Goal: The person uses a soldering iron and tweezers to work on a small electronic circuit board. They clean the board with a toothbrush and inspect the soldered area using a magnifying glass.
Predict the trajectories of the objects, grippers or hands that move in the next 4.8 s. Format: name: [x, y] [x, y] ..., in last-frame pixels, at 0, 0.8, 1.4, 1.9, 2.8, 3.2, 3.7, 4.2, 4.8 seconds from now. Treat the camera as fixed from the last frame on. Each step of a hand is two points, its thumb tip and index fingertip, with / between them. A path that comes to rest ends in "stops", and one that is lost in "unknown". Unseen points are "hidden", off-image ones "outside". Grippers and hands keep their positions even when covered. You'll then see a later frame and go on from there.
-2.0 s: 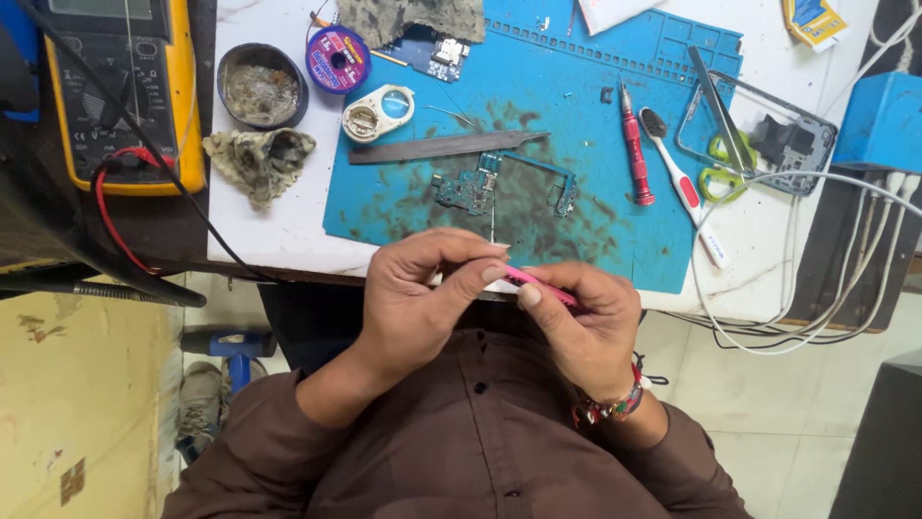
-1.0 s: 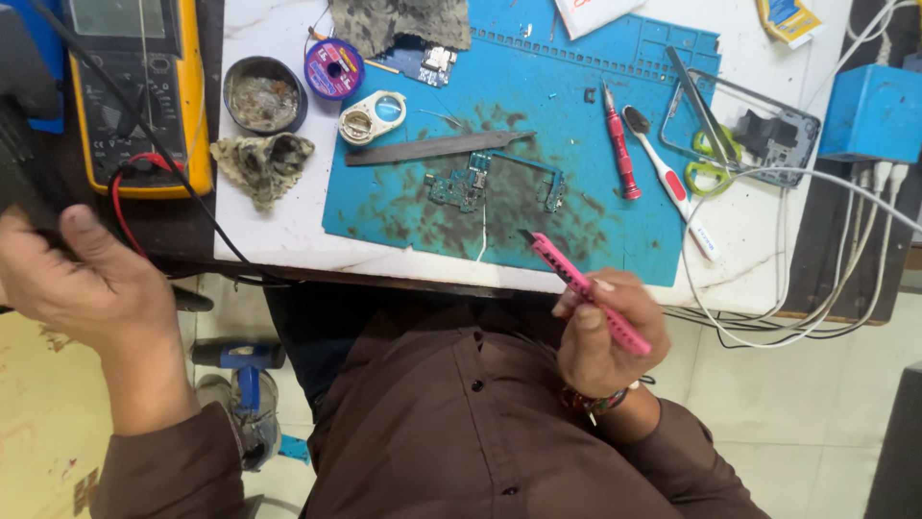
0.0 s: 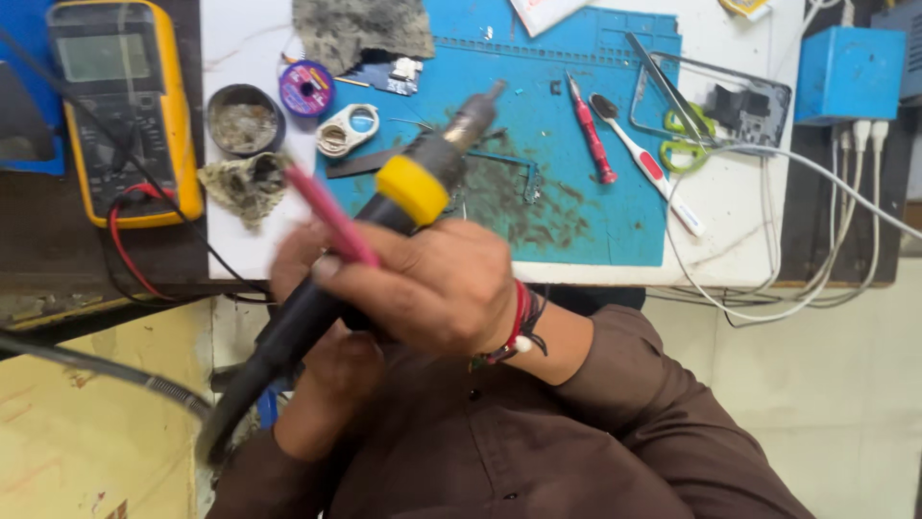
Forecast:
pink craft knife: [331, 216] [554, 248] [537, 254] [545, 244] [537, 247] stops
black and yellow hot air gun: [372, 231] [309, 66] [317, 59] [319, 59] [325, 62] stops
left hand: [374, 336]/[324, 250] [346, 42]/[347, 85] [383, 71]/[363, 113] [377, 68]/[360, 108] [374, 77]/[356, 112] [374, 76]/[359, 110] [374, 77]/[358, 113] [378, 80]/[359, 114] [384, 80]/[361, 114]
right hand: [360, 275]/[333, 258] [545, 250]/[553, 234] [527, 257]/[539, 245] [545, 247]/[547, 236] [532, 249]/[539, 239] stops

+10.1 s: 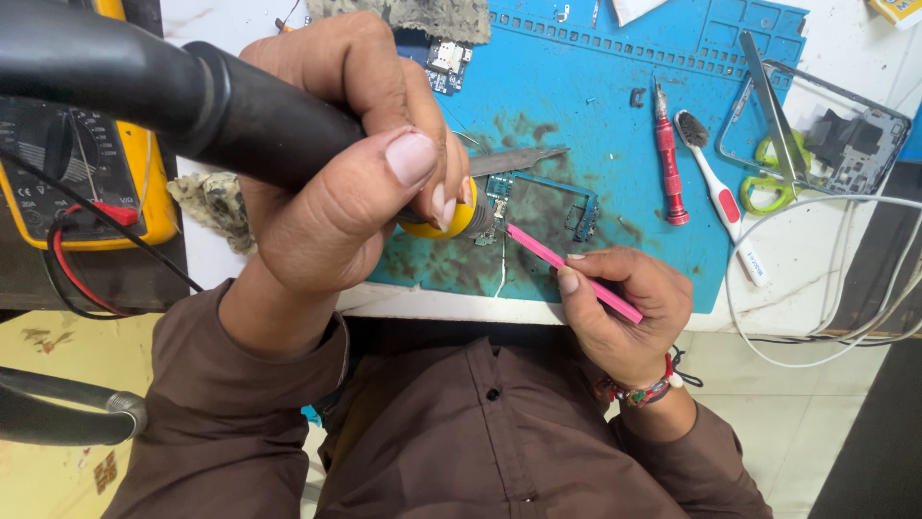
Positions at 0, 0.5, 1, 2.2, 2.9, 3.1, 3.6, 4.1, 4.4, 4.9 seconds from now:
left hand: [419, 140]/[377, 169] [420, 143]/[378, 172] [420, 143]/[377, 172] [403, 141]/[370, 174] stops

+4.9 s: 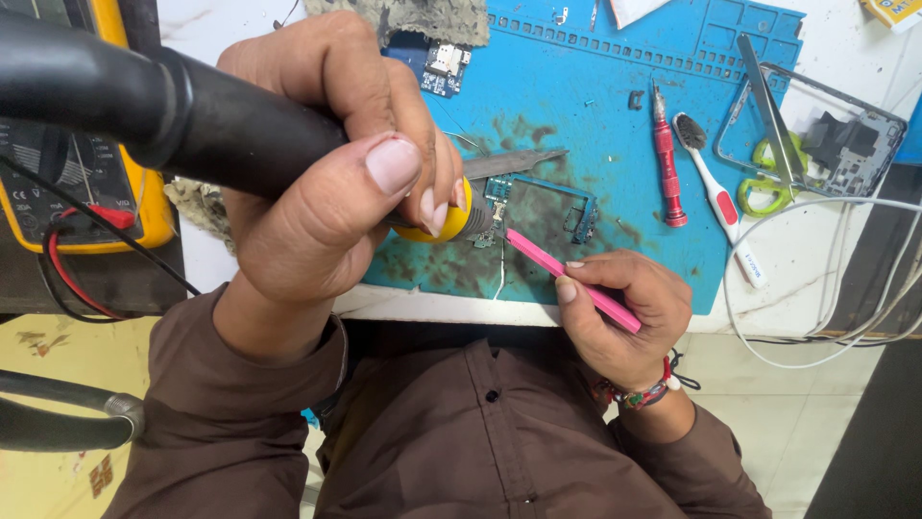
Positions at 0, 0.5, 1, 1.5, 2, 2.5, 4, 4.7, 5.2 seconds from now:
black and yellow hot air gun: [313, 150] [300, 156] [296, 142] [298, 143] [311, 143] stops
left hand: [399, 147]/[363, 175] [384, 148]/[356, 176] [361, 135]/[347, 166] [369, 133]/[349, 166] [383, 134]/[357, 167] stops

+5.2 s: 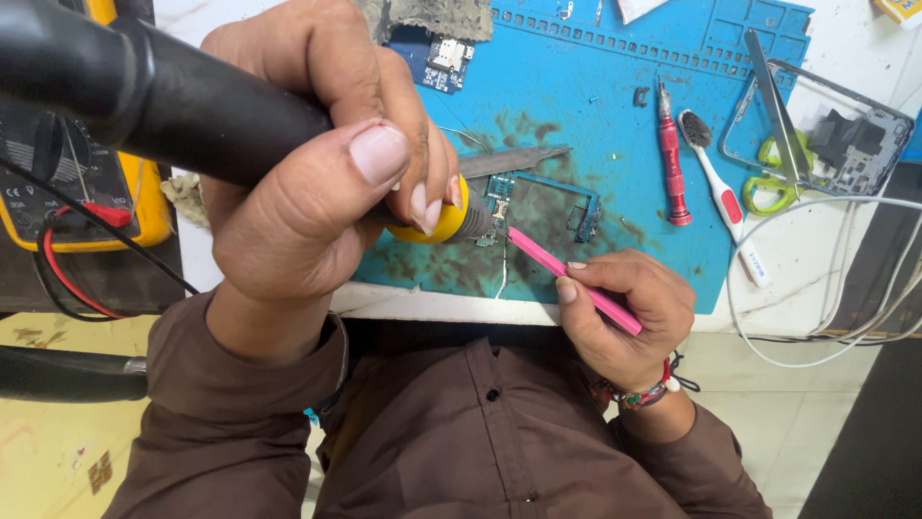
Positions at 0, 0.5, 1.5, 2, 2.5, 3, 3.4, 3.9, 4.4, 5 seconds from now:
black and yellow hot air gun: [303, 141] [302, 143] [303, 142] [300, 142] [302, 142] [301, 141] [252, 154] hidden hidden outside

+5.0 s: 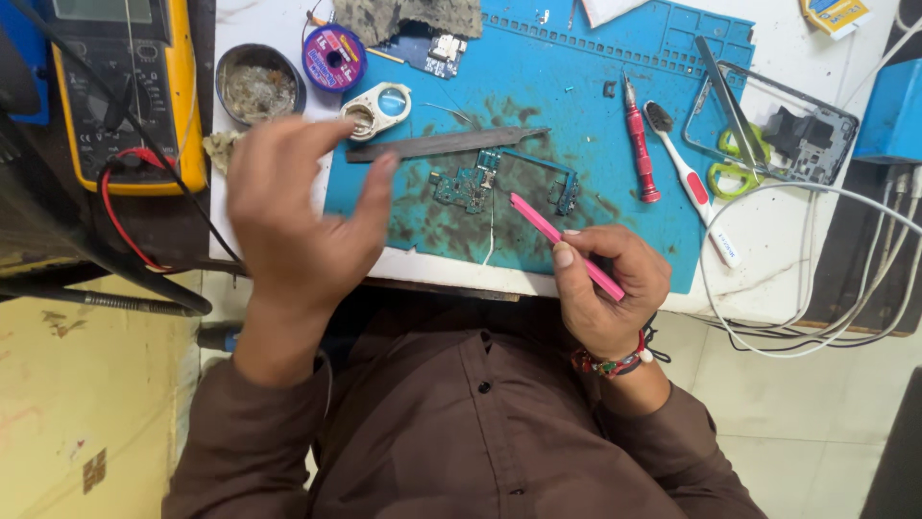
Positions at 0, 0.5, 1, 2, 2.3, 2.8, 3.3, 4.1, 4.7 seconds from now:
white double-lens magnifying loupe: [376, 111] [377, 112] [401, 219] [479, 232] stops
left hand: [362, 170]/[328, 143] [391, 145]/[353, 93] [415, 242]/[390, 194] [486, 245]/[468, 203] stops
right hand: [566, 243]/[573, 238] [586, 242]/[589, 229] [576, 248]/[588, 230] [561, 255]/[569, 247] [559, 256]/[566, 248] [555, 257]/[562, 247] stops

